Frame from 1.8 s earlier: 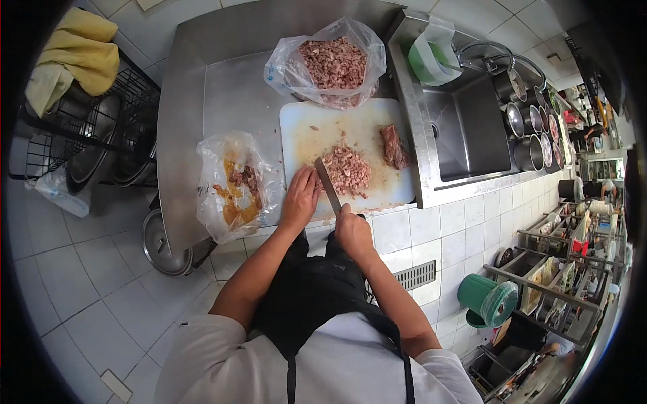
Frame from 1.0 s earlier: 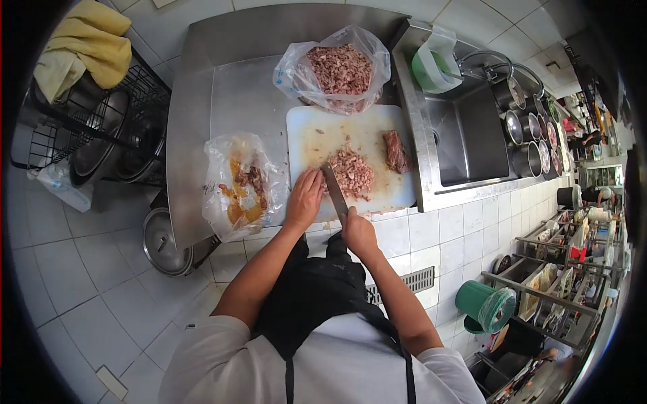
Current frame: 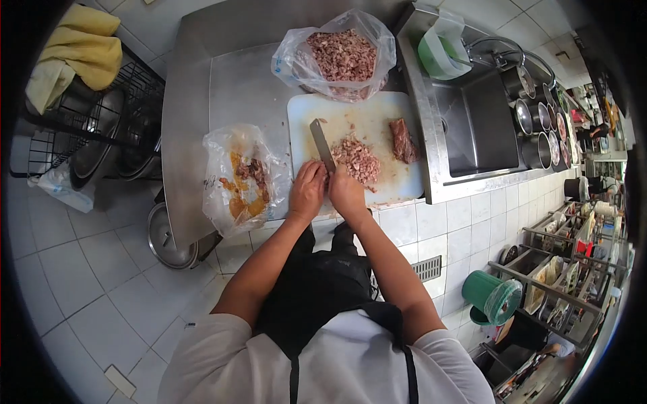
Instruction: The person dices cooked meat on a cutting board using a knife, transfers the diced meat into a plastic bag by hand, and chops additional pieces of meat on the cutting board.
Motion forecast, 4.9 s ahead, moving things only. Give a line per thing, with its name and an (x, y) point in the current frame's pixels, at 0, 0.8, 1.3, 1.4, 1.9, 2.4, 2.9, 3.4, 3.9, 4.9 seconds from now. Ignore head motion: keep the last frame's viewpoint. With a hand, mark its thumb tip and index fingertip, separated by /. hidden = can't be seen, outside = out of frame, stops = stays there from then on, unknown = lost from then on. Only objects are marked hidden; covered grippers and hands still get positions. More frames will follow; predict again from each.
steel cleaver: (322, 145) (335, 183) (325, 160) (319, 146) (345, 201) (335, 186) (319, 157) (330, 178) (337, 186) (338, 201)
right hand: (332, 175)/(339, 177) (348, 211)/(355, 215) (336, 187)/(342, 187) (332, 177)/(338, 177) (359, 225)/(367, 226) (347, 213)/(353, 215) (330, 184)/(337, 185) (341, 205)/(348, 207) (349, 215)/(357, 220) (352, 227)/(359, 229)

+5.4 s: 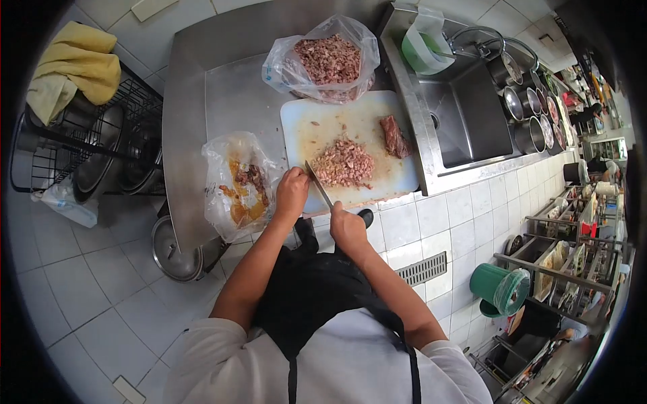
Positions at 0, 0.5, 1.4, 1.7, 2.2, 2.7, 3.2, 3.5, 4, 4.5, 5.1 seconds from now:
steel cleaver: (319, 187) (328, 191) (320, 191) (312, 187) (393, 192) (365, 175) (356, 161) (349, 140) (352, 63) (359, 57) (370, 74)
pile of diced meat: (343, 163) (343, 163) (343, 163) (343, 163) (343, 163) (360, 156) (360, 145) (344, 123) (335, 54) hidden hidden
left hand: (308, 181)/(307, 179) (305, 183)/(304, 180) (301, 183)/(302, 181) (301, 182)/(300, 182) (339, 181)/(326, 151) (366, 167)/(353, 141) (366, 162)/(352, 139) (359, 135)/(340, 112) (325, 39)/(319, 37) (297, 32)/(300, 35) (320, 33)/(314, 37)
right hand: (338, 216)/(339, 215) (345, 221)/(349, 221) (339, 222)/(343, 222) (332, 216)/(335, 214) (390, 218)/(386, 223) (364, 194)/(363, 201) (352, 192)/(349, 198) (349, 170)/(345, 177) (355, 75)/(355, 81) (356, 77)/(359, 79) (368, 109)/(373, 110)

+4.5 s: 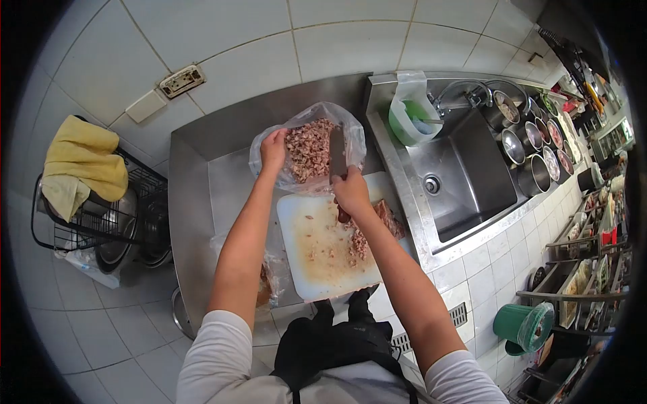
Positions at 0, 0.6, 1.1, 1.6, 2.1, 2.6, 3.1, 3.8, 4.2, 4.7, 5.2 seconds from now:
steel cleaver: (338, 154) (349, 173) (380, 232) (372, 241) (334, 253) (336, 268) (378, 239) (350, 222) (375, 251) (348, 261) (340, 246)
smaller pile of diced meat: (358, 242) (358, 242) (358, 242) (358, 242) (358, 242) (358, 242) (358, 242) (358, 242) (358, 242) (339, 254) (336, 244)
left hand: (280, 129)/(284, 129) (299, 131)/(295, 135) (298, 146)/(302, 151) (319, 180)/(316, 180) (317, 245)/(314, 239) (315, 242)/(314, 239) (319, 232)/(312, 215) (308, 245)/(309, 233) (326, 234)/(320, 215) (347, 245)/(345, 232) (348, 243)/(342, 228)
right hand: (336, 176)/(341, 176) (349, 211)/(355, 209) (378, 269)/(382, 268) (374, 278)/(380, 275) (348, 283)/(354, 283) (349, 298)/(355, 296) (382, 269)/(386, 271) (369, 253)/(370, 248) (381, 278)/(383, 283) (348, 286)/(351, 290) (342, 279)/(343, 283)

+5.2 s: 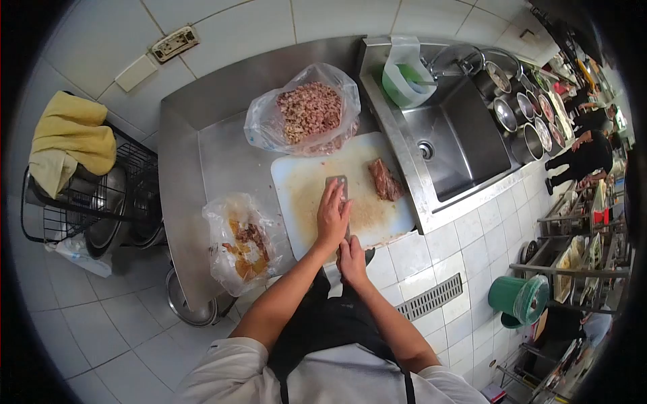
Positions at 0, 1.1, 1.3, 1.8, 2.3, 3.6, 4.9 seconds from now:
steel cleaver: (339, 205) (402, 230) (415, 230) (400, 241) (355, 241) (396, 251) (370, 244)
dark strip of cooked meat: (252, 235) (252, 235) (252, 235) (252, 235) (255, 225) (362, 201) (362, 201)
small chunk of cooked meat: hidden hidden hidden hidden hidden (241, 237) (320, 223)
left hand: (348, 200)/(341, 184) (379, 177)/(385, 167) (388, 190)/(392, 184) (267, 227)/(262, 217) (248, 217)/(248, 210) (334, 194)/(324, 188) (326, 229)/(318, 221)
right hand: (343, 239)/(343, 245) (405, 261)/(404, 266) (416, 263)/(416, 267) (405, 272)/(407, 277) (373, 272)/(379, 272) (397, 281)/(398, 284) (378, 277)/(385, 278)

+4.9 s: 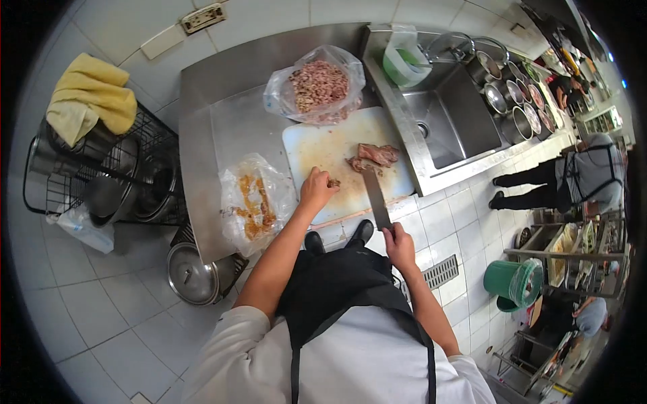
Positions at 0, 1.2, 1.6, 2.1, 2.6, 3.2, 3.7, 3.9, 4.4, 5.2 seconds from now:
steel cleaver: (376, 199) (368, 182) (376, 204) (371, 201) (378, 209) (391, 215) (376, 199) (355, 197) (371, 192) (351, 182)
small chunk of cooked meat: (330, 182) (320, 174) (318, 174) (318, 174) (318, 174) (318, 174) (318, 174) (322, 176) (321, 179) (329, 182)
small meat scrap: hidden hidden hidden (265, 217) (309, 189) (321, 187) (321, 187) hidden hidden hidden
left hand: (335, 188)/(328, 180) (316, 184)/(316, 169) (290, 206)/(289, 205) (269, 218)/(264, 217) (306, 194)/(302, 189) (348, 193)/(350, 190) (282, 200)/(280, 190) (321, 185)/(322, 173) (319, 182)/(322, 171) (333, 188)/(328, 176)
right hand: (384, 230)/(391, 232) (379, 213)/(385, 215) (388, 233)/(392, 234) (385, 230)/(390, 232) (390, 236)/(394, 237) (397, 241)/(401, 246) (387, 228)/(392, 231) (370, 226)/(378, 227) (379, 221)/(386, 223) (370, 212)/(377, 211)

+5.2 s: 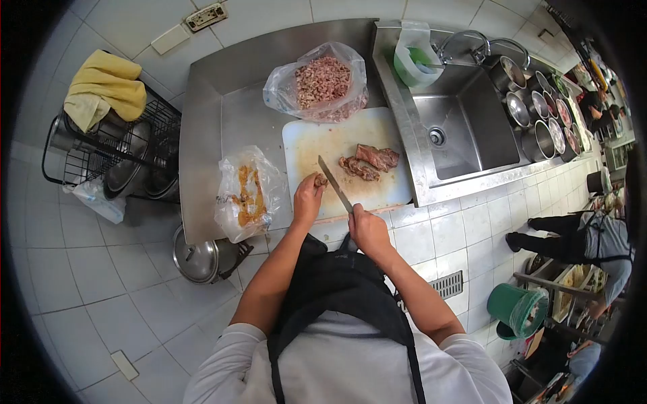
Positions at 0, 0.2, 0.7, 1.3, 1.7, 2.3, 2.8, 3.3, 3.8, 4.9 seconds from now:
steel cleaver: (335, 184) (332, 187) (324, 180) (337, 184) (326, 189) (323, 185) (323, 177) (325, 188) (314, 167) (322, 185)
right hand: (352, 216)/(359, 217) (349, 217)/(356, 217) (339, 207)/(345, 206) (353, 215)/(358, 211) (346, 217)/(349, 215) (342, 213)/(343, 209) (339, 202)/(342, 201) (343, 216)/(345, 214) (325, 192)/(330, 192) (338, 213)/(341, 212)

